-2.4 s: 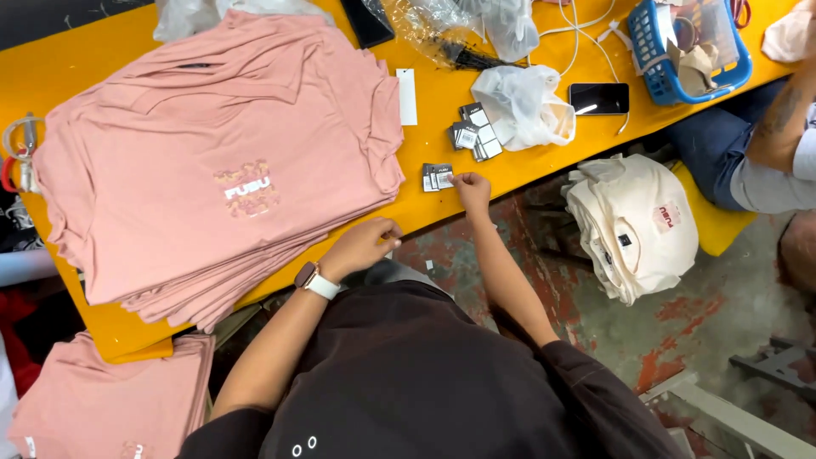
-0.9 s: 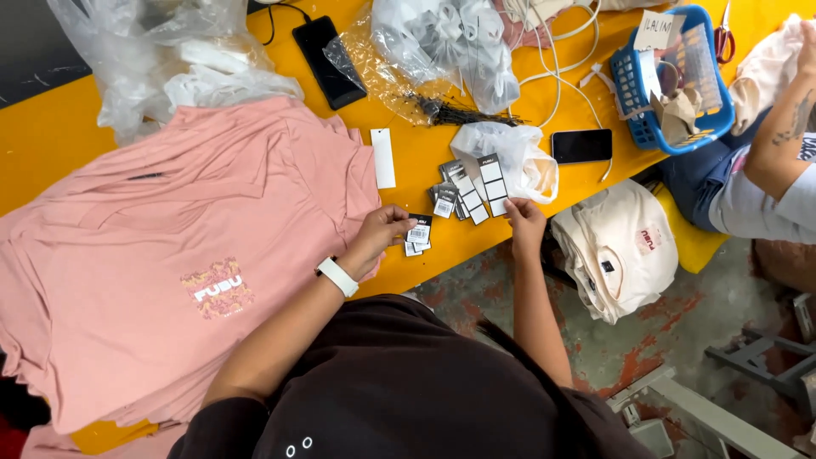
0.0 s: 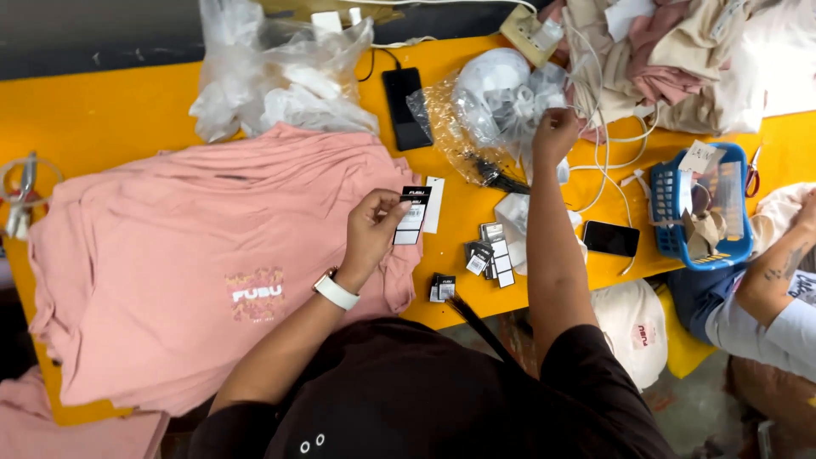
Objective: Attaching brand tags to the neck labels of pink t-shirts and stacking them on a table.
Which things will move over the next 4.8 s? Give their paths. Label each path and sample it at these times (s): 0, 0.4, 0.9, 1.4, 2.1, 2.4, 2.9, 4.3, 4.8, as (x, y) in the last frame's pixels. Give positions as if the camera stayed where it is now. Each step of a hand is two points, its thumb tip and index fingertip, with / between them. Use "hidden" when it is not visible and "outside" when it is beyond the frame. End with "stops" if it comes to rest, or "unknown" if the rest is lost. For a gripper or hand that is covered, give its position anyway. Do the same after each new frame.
long black-and-white brand tag: (411, 218) (372, 307) (260, 405) (137, 443) (156, 329) (196, 326) (212, 268) stops
small barcode tag: (414, 204) (381, 259) (298, 317) (215, 335) (207, 299) (203, 284) (198, 258) stops
thin black tag string: hidden hidden (320, 315) (240, 319) (279, 257) (289, 240) (275, 193) (286, 238) (288, 229)
left hand: (407, 203)/(402, 197) (373, 263)/(366, 270) (284, 336)/(275, 343) (194, 358)/(187, 360) (246, 307)/(250, 306) (234, 276)/(239, 264) (215, 195)/(212, 172) (223, 195)/(225, 197) (236, 206)/(239, 206)
right hand: (546, 115)/(547, 113) (547, 139)/(553, 136) (304, 335)/(296, 335) (220, 342)/(212, 346) (269, 279)/(261, 273) (283, 213)/(282, 215) (253, 162)/(253, 162) (258, 200)/(241, 178) (256, 201)/(257, 180)

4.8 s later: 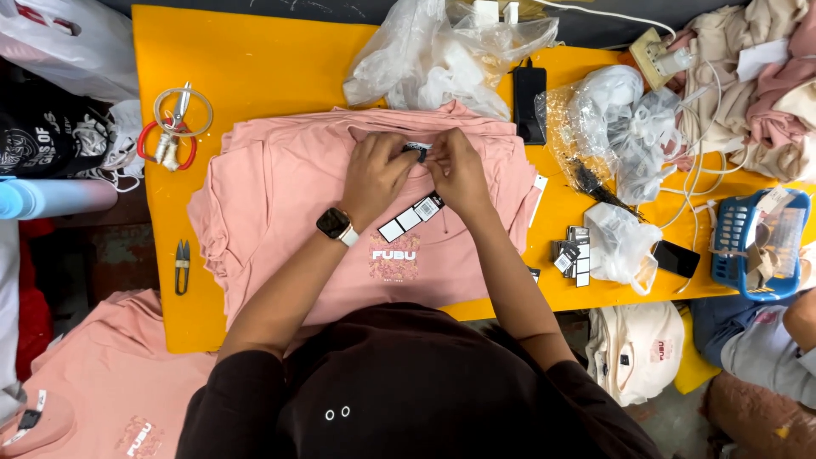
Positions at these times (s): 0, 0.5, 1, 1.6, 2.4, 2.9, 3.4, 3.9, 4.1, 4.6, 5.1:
pink FUBU t-shirt: (370, 217) (370, 217) (370, 217) (370, 217) (370, 217) (370, 217) (370, 217) (369, 214) (360, 221) outside outside
long black-and-white brand tag: (409, 218) (400, 212) (390, 206) (390, 205) (392, 205) (394, 207) (398, 207) (398, 207) (396, 221) hidden hidden
small barcode tag: (428, 205) (413, 196) (399, 188) (398, 188) (398, 187) (405, 188) (411, 193) (411, 193) (409, 206) hidden hidden
thin black tag string: (440, 198) (420, 180) (398, 161) (397, 160) (395, 158) (398, 161) (393, 171) (393, 171) hidden hidden hidden
left hand: (416, 168)/(416, 168) (441, 214)/(443, 218) (389, 158)/(387, 151) (392, 158)/(388, 153) (389, 161)/(389, 154) (393, 159)/(393, 155) (296, 210)/(294, 207) (231, 318)/(219, 317) (223, 325)/(214, 333) outside outside
right hand: (427, 167)/(440, 147) (387, 149)/(389, 143) (398, 151)/(391, 147) (395, 156)/(393, 151) (393, 159)/(392, 156) (400, 156)/(398, 154) (491, 193)/(495, 185) (521, 263)/(526, 266) (586, 238)/(591, 226) (299, 421)/(253, 389) outside

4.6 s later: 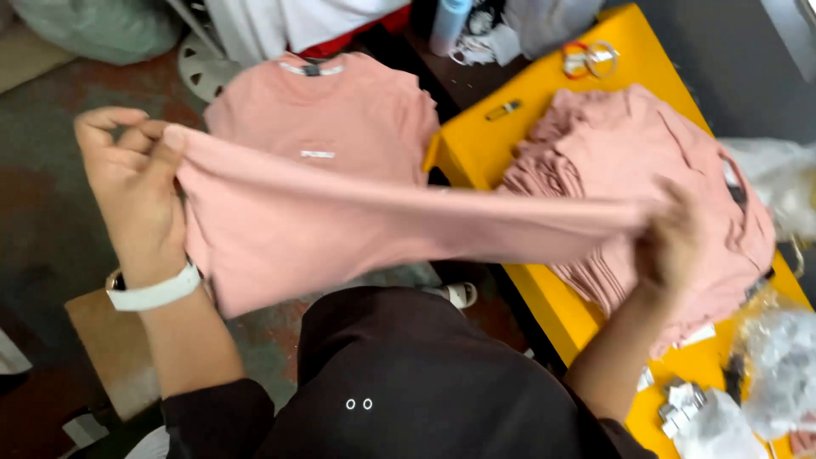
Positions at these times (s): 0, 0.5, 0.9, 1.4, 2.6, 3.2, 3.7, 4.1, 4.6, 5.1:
pink FUBU t-shirt: (383, 223) (298, 38) (328, 110) stops
long black-and-white brand tag: hidden hidden hidden (669, 407) (669, 407) (690, 425) (769, 329) (801, 309) outside (764, 262)
small barcode tag: hidden hidden hidden (627, 374) (629, 369) (654, 372) (762, 312) (788, 301) outside (770, 254)
thin black tag string: hidden hidden hidden hidden hidden hidden hidden outside outside (798, 261)
left hand: (196, 134)/(144, 117) (53, 77)/(28, 54) (242, 191)/(239, 184) (570, 306)/(568, 299) (648, 374)/(643, 367) (679, 375)/(674, 370) (787, 315)/(788, 310) (808, 296)/(814, 278) outside (789, 249)/(794, 232)
right hand: (656, 204)/(671, 159) (483, 58)/(493, 33) (437, 244)/(440, 233) (608, 374)/(607, 377) (685, 415)/(680, 419) (688, 434)/(688, 437) (800, 387)/(805, 388) (805, 400)/(809, 401) outside (795, 261)/(805, 260)

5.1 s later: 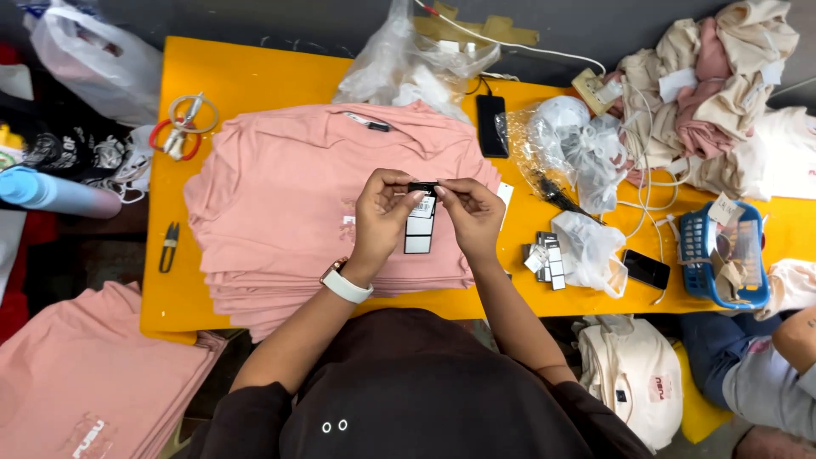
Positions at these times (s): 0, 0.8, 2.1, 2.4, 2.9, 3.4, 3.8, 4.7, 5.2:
long black-and-white brand tag: (420, 219) (359, 193) (373, 190) (378, 183) (378, 183) (378, 183) (378, 183) (373, 172) (370, 166)
small barcode tag: (422, 200) (363, 179) (382, 174) (390, 168) (390, 168) (390, 168) (390, 168) (380, 155) (375, 148)
thin black tag string: (440, 187) (382, 176) (404, 152) (402, 187) (404, 186) (406, 186) (405, 162) (380, 143) (366, 132)
left hand: (422, 192)/(410, 176) (361, 176)/(354, 181) (374, 176)/(369, 164) (361, 137)/(367, 129) (367, 133)/(368, 128) (369, 134)/(371, 133) (373, 148)/(375, 148) (405, 167)/(408, 163) (351, 128)/(355, 123)
right hand: (439, 189)/(442, 182) (373, 174)/(371, 168) (401, 124)/(407, 124) (396, 136)/(393, 125) (393, 134)/(397, 120) (387, 138)/(388, 112) (380, 144)/(389, 120) (369, 101)/(368, 97) (361, 113)/(356, 106)

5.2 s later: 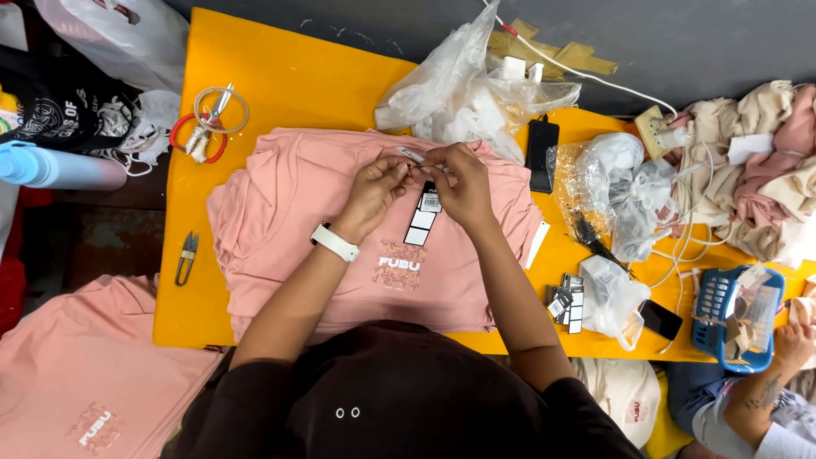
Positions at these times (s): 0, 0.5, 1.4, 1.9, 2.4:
pink FUBU t-shirt: (379, 229) (379, 229) (387, 224) (302, 380) outside
long black-and-white brand tag: (422, 215) (418, 220) (429, 217) (271, 348) hidden
left hand: (406, 167)/(411, 161) (410, 174)/(412, 170) (242, 295)/(234, 293) outside outside
right hand: (426, 166)/(424, 161) (418, 171)/(417, 172) (506, 314)/(514, 316) (561, 398)/(566, 362) (3, 378)/outside

